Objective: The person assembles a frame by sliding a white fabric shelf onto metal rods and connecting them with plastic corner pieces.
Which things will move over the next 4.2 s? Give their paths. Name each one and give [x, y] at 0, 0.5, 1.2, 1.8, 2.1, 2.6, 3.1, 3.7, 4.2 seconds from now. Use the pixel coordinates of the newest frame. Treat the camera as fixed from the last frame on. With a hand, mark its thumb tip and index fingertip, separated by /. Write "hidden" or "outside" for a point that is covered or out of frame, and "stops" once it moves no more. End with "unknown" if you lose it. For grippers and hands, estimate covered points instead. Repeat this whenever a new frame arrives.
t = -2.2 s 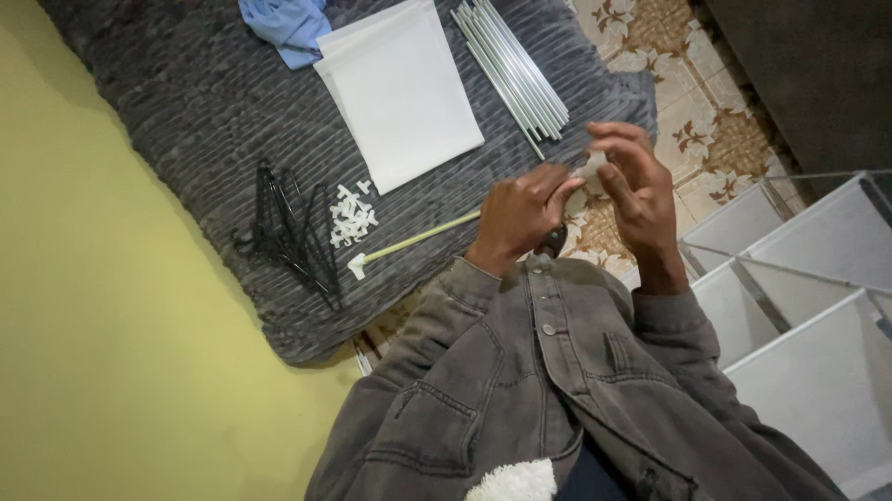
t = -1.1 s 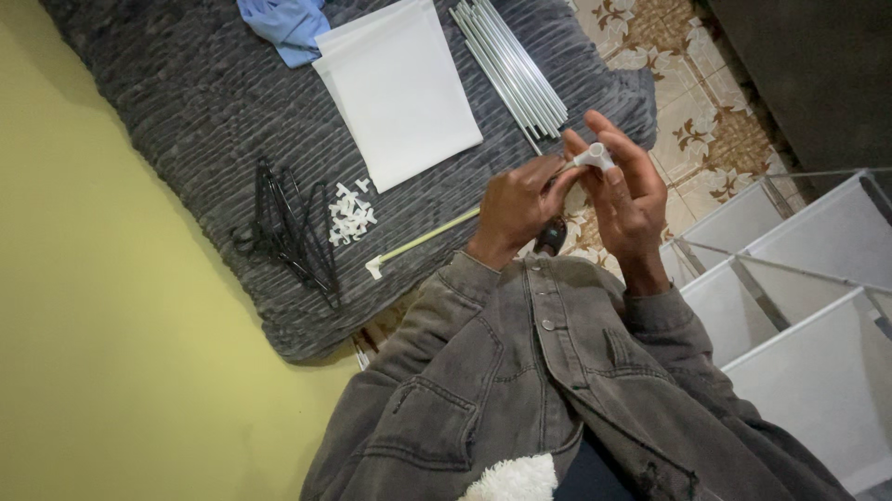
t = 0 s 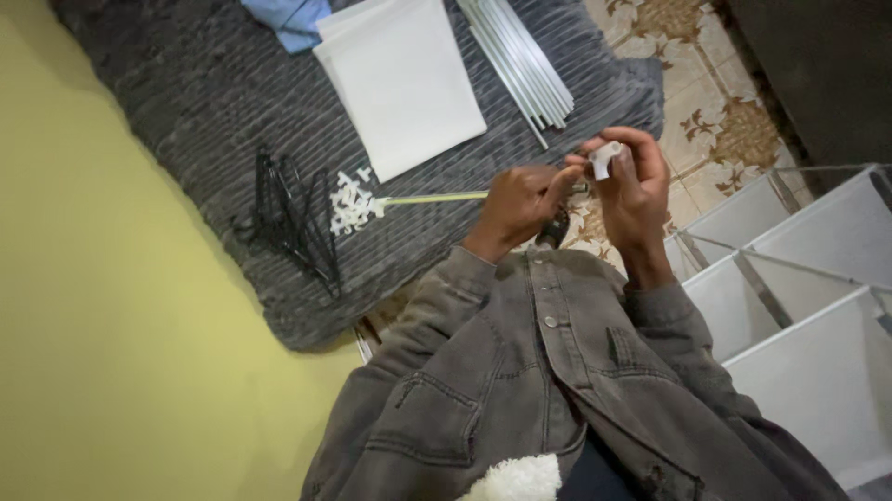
metal rod: [481, 195] [460, 200] [458, 99] [392, 146] [400, 147] [432, 130] [484, 107] [474, 84] [450, 105]
white plastic corner connector: [604, 157] [519, 159] [461, 151] [383, 166] hidden hidden hidden hidden hidden
white plastic corner connector: [376, 206] [382, 233] [342, 177] [317, 141] [342, 148] [356, 147] [410, 162] hidden hidden
left hand: [585, 176]/[575, 190] [535, 175]/[534, 139] [460, 156]/[465, 144] [381, 160]/[391, 158] [343, 153]/[349, 144] [340, 150]/[369, 147] [404, 151]/[419, 149] [472, 151]/[478, 135] [524, 154]/[531, 146]
right hand: [623, 149]/[608, 134] [514, 176]/[510, 150] [476, 146]/[468, 145] [443, 157]/[425, 148] [450, 156]/[434, 145] [464, 125]/[462, 122] [486, 118]/[493, 79] [471, 115]/[469, 100] [520, 124]/[522, 128]

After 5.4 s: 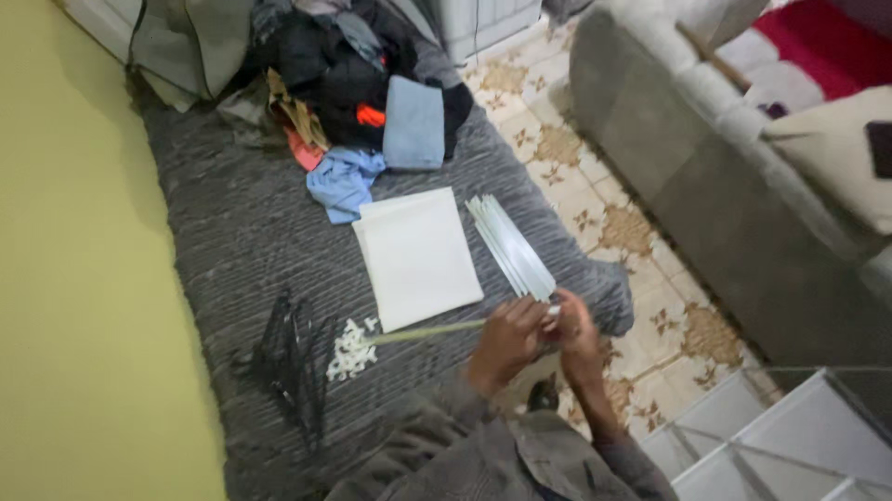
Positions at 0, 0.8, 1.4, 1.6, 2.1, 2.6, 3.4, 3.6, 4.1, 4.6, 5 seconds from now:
metal rod: [457, 327] [470, 341] [511, 355] [502, 352] [472, 359] [475, 360] [477, 350] [478, 359] [491, 357] [504, 355] [514, 353]
white plastic corner connector: [553, 310] [569, 306] [620, 323] [595, 310] [576, 330] [575, 329] [582, 313] [570, 305] [565, 296] [617, 332] [625, 326]
left hand: [543, 319]/[552, 303] [558, 318]/[564, 307] [606, 338]/[610, 329] [590, 326]/[591, 312] [563, 340]/[574, 318] [570, 344]/[578, 319] [565, 325]/[564, 304] [563, 313]/[556, 311] [563, 304]/[561, 303] [608, 329]/[604, 336] [612, 337]/[612, 338]
right hand: [568, 308]/[553, 293] [581, 311]/[568, 300] [651, 322]/[607, 321] [622, 309]/[587, 308] [582, 316]/[574, 313] [582, 315]/[574, 311] [585, 331]/[591, 331] [585, 319]/[582, 304] [575, 304]/[561, 306] [637, 335]/[594, 319] [655, 310]/[604, 311]

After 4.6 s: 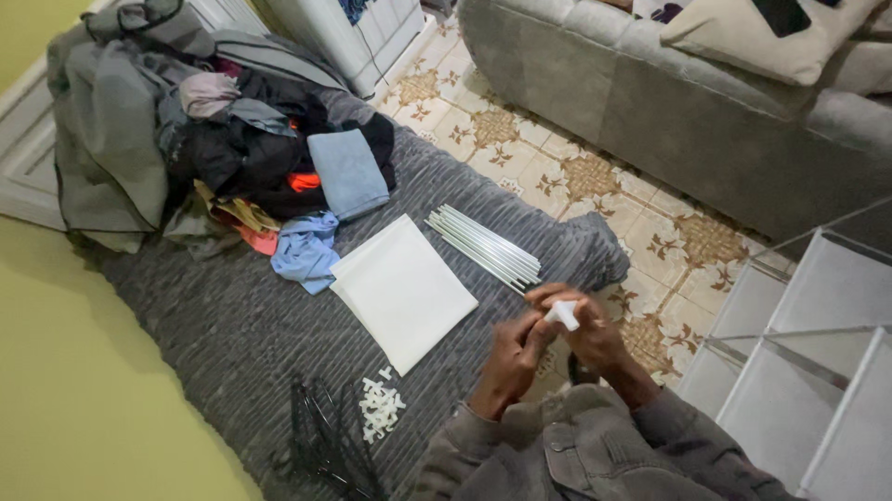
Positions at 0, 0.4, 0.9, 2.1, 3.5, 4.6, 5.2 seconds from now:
metal rod: [469, 379] [478, 373] [459, 386] [463, 390] [484, 386] [432, 387] [431, 390]
white plastic corner connector: [563, 313] [572, 303] [545, 304] [544, 318] [589, 339] [518, 320] [523, 325]
left hand: [547, 317]/[553, 323] [560, 321]/[565, 319] [541, 323]/[537, 323] [544, 333]/[545, 326] [566, 350]/[572, 341] [518, 333]/[514, 325] [515, 334]/[511, 327]
right hand: [581, 309]/[540, 309] [592, 276]/[548, 297] [551, 305]/[543, 293] [545, 313]/[530, 300] [578, 295]/[563, 318] [527, 305]/[518, 302] [525, 311]/[520, 316]

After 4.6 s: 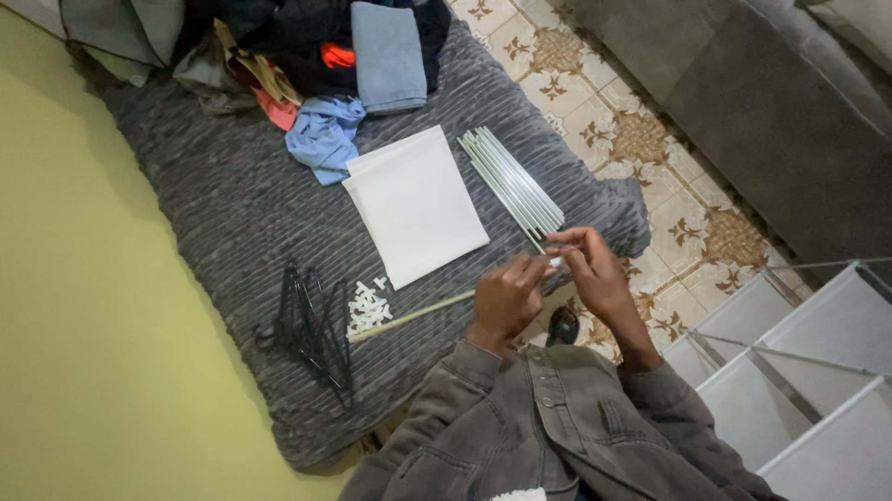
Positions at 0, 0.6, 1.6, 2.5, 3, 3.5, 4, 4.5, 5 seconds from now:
metal rod: [449, 302] [448, 304] [466, 306] [465, 314] [464, 314] [453, 308] [455, 308] [461, 305] [470, 307]
white plastic corner connector: [555, 259] [556, 264] [574, 262] [575, 263] [564, 270] [559, 261] [559, 271] [570, 275] [575, 254]
left hand: [553, 272]/[550, 263] [551, 272]/[548, 264] [564, 280]/[563, 272] [566, 277]/[567, 272] [555, 279]/[560, 275] [550, 272]/[544, 264] [545, 278]/[547, 273] [552, 289]/[553, 292] [563, 273]/[566, 263]
right hand: [570, 245]/[561, 240] [563, 251]/[553, 255] [564, 277]/[549, 257] [578, 260]/[561, 259] [571, 293]/[577, 299] [570, 262]/[559, 255] [563, 282]/[550, 260] [575, 294]/[558, 285] [586, 270]/[586, 227]

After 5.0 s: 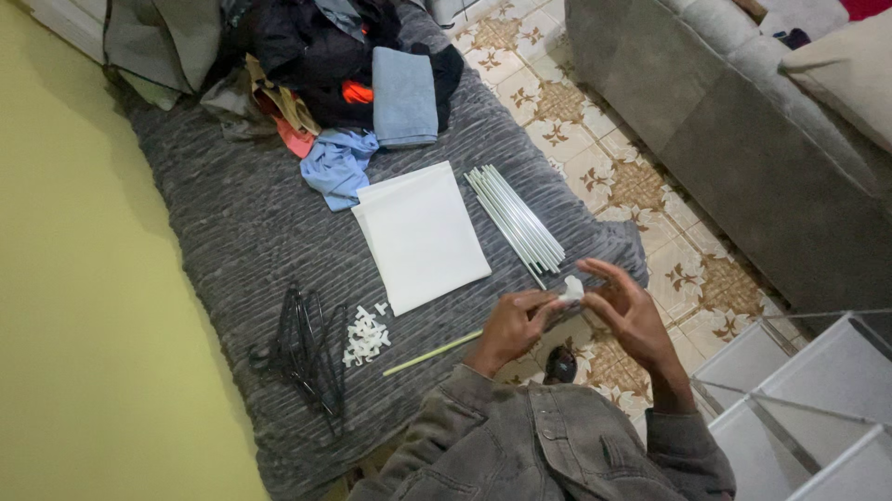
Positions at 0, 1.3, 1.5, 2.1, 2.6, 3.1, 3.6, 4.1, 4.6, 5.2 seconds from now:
metal rod: [471, 337] [456, 346] [458, 349] [448, 338] [449, 341] [448, 341] [457, 348] [442, 320] [437, 337] [465, 345]
white plastic corner connector: [573, 289] [573, 323] [569, 319] [559, 311] [558, 308] [560, 306] [561, 314] [555, 306] [548, 300] [570, 311]
left hand: [562, 307]/[565, 298] [549, 323]/[554, 324] [549, 320]/[552, 317] [552, 320]/[549, 310] [550, 319]/[548, 312] [548, 322]/[542, 323] [549, 330]/[548, 328] [543, 312]/[535, 301] [536, 308]/[536, 299] [560, 325]/[556, 324]
right hand: [584, 305]/[584, 264] [564, 338]/[548, 319] [563, 331]/[545, 305] [565, 295]/[560, 317] [562, 300]/[553, 321] [566, 309]/[552, 303] [561, 331]/[546, 321] [566, 302]/[553, 289] [559, 299]/[542, 297] [577, 329]/[569, 330]

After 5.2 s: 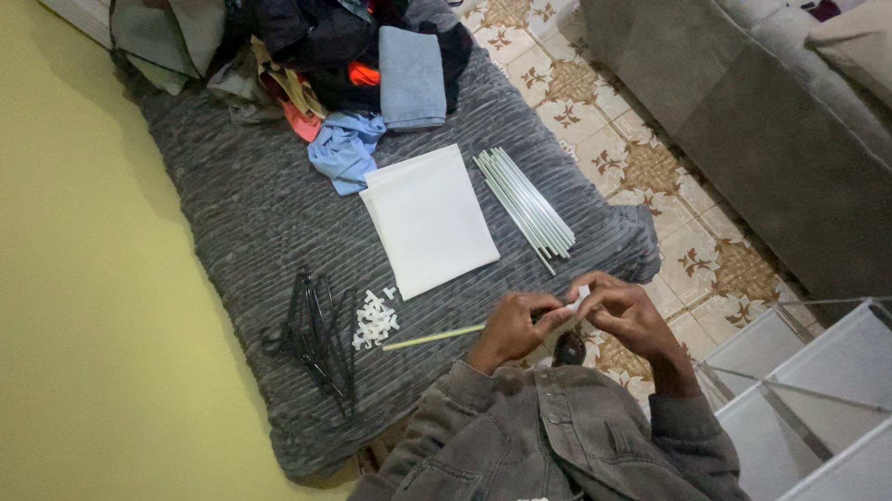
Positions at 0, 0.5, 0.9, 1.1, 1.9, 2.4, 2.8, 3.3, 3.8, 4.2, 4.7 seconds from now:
metal rod: [471, 330] [454, 318] [451, 318] [459, 326] [467, 334] [453, 320] [453, 326] [457, 330] [445, 318] [451, 335] [473, 317]
white plastic corner connector: [578, 298] [572, 284] [572, 287] [575, 290] [564, 288] [562, 295] [567, 292] [560, 286] [561, 291] [558, 295] [564, 286]
left hand: [568, 311]/[564, 310] [561, 301]/[556, 294] [565, 305]/[555, 298] [565, 306]/[560, 303] [556, 301]/[554, 301] [558, 302]/[552, 299] [557, 307]/[552, 303] [550, 307]/[550, 303] [550, 297]/[543, 287] [545, 302]/[541, 300] [548, 293]/[547, 315]
right hand: [585, 315]/[577, 317] [586, 276]/[571, 275] [584, 280]/[577, 307] [577, 292]/[575, 308] [583, 306]/[565, 304] [573, 284]/[568, 304] [568, 296]/[555, 286] [569, 310]/[553, 303] [574, 282]/[566, 293] [563, 302]/[554, 290] [568, 288]/[560, 275]

